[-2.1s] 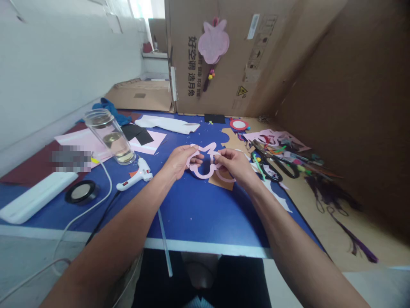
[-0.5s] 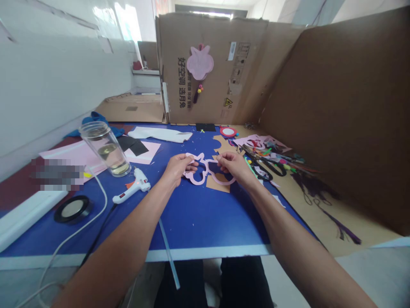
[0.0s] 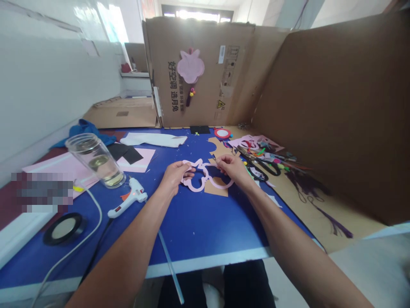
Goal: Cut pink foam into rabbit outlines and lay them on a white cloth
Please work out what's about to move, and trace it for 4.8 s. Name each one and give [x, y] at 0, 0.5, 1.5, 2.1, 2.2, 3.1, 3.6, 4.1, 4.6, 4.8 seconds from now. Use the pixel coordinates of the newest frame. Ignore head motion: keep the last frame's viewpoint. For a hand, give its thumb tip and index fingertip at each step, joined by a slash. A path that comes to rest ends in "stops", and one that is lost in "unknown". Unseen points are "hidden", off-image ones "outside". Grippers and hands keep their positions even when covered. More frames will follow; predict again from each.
right hand: [215, 160]/[217, 164] [210, 166]/[209, 168] [205, 167]/[203, 170] [201, 169]/[201, 167] [201, 169]/[201, 168] [203, 166]/[205, 170] [201, 171]/[207, 173] [203, 170]/[207, 172] [202, 171]/[206, 174] [204, 168]/[206, 172]

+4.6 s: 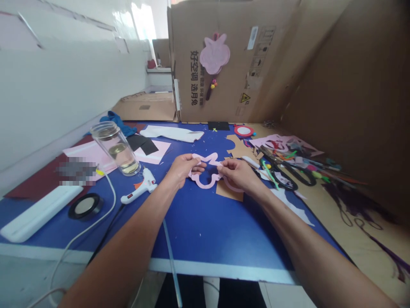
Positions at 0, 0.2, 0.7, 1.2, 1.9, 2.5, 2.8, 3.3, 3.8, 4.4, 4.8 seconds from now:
thin pink foam offcut ring: [235, 179] [235, 179] [235, 179] [238, 177] [243, 166] [260, 166] stops
small brown cardboard piece: [229, 191] [229, 191] [229, 191] [229, 191] [229, 191] [230, 189] [226, 200] [226, 201] [226, 208] hidden hidden
right hand: [216, 170]/[220, 173] [218, 166]/[221, 172] [243, 164]/[243, 161] [243, 172]/[245, 173] [256, 160]/[252, 161] [228, 187]/[227, 178] [226, 189]/[228, 186] [226, 203]/[223, 188] [228, 200]/[231, 201] [222, 166]/[224, 158] [221, 168]/[225, 168]

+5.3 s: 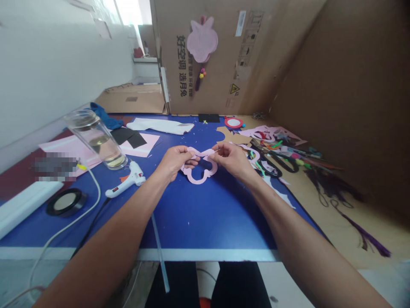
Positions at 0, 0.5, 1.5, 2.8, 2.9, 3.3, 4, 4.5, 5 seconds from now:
pink foam rabbit outline: [199, 167] [201, 166] [187, 160] hidden hidden [182, 158] [183, 159] [183, 158] [178, 157]
pink foam rabbit outline: [199, 167] [201, 166] [211, 161] [210, 190] stops
white cloth: [161, 126] [161, 126] [161, 126] [161, 126] [161, 126] [161, 126] [161, 126] [158, 121] [250, 79]
left hand: [196, 153]/[195, 155] [197, 152]/[195, 155] [183, 151]/[182, 150] unknown
right hand: [209, 157]/[212, 152] [212, 154]/[216, 156] [218, 150]/[224, 150] [211, 173]/[215, 171] [212, 173]/[214, 171] [216, 170]/[216, 168] [197, 139]/[193, 135] [185, 111]/[181, 110] [262, 39]/[258, 34]

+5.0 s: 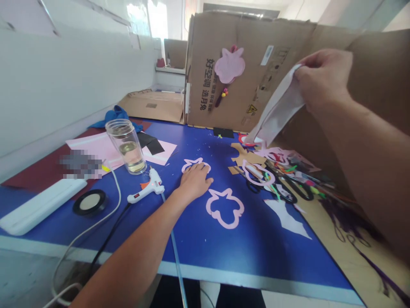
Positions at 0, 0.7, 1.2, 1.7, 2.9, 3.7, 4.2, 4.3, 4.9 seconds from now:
pink foam rabbit outline: [196, 169] [194, 165] [192, 157] [190, 149] stops
white cloth: [277, 107] [261, 162] [261, 162] [261, 162] [278, 158] [235, 175] stops
left hand: [211, 179]/[210, 170] [201, 172]/[199, 164] [202, 168]/[200, 159] [203, 167]/[202, 159] [226, 176]/[219, 149] [207, 161]/[211, 163] [204, 158]/[211, 165] [203, 157]/[211, 165] [204, 157]/[205, 159]
right hand: [295, 75]/[290, 69] [207, 162]/[203, 157] [204, 164]/[200, 161] [225, 147]/[224, 140] [285, 123]/[275, 119] [242, 152]/[239, 147] [236, 230]/[230, 224] [237, 233]/[233, 230] [245, 216]/[236, 209]

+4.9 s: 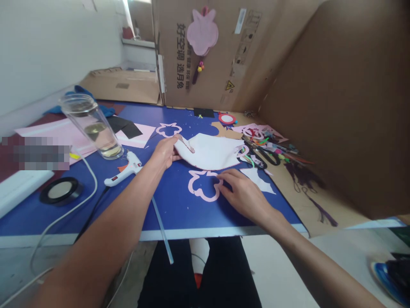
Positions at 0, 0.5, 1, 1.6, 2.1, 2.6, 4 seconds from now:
white cloth: [210, 151] [208, 151] [209, 139] [219, 125] [211, 122] [207, 119] [209, 139]
left hand: [181, 136]/[183, 138] [183, 144]/[182, 139] [178, 133]/[180, 123] [177, 124]/[180, 124] [164, 113]/[164, 122] [160, 107]/[158, 121] [194, 150]/[198, 150]
right hand: [221, 184]/[213, 180] [227, 166]/[222, 165] [237, 129]/[235, 131] [259, 97]/[254, 99] [250, 90]/[246, 92] [235, 77]/[237, 81] [224, 150]/[219, 153]

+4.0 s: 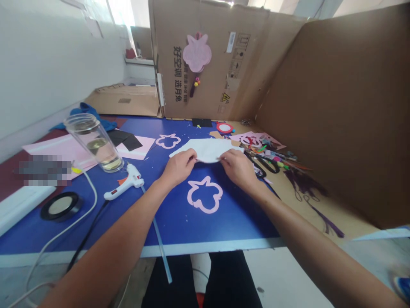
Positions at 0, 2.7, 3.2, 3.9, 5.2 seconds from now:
pink foam rabbit outline: [205, 195] [205, 195] [208, 202] [213, 210] [209, 212]
white cloth: [207, 150] [206, 170] [206, 174] stops
left hand: [193, 160]/[197, 161] [163, 169]/[168, 162] [179, 171]/[181, 165] [200, 212]/[207, 206] [209, 249]/[212, 240]
right hand: [223, 160]/[218, 162] [245, 194]/[236, 191] [218, 216]/[217, 220] [231, 212]/[226, 206] [241, 207]/[236, 200]

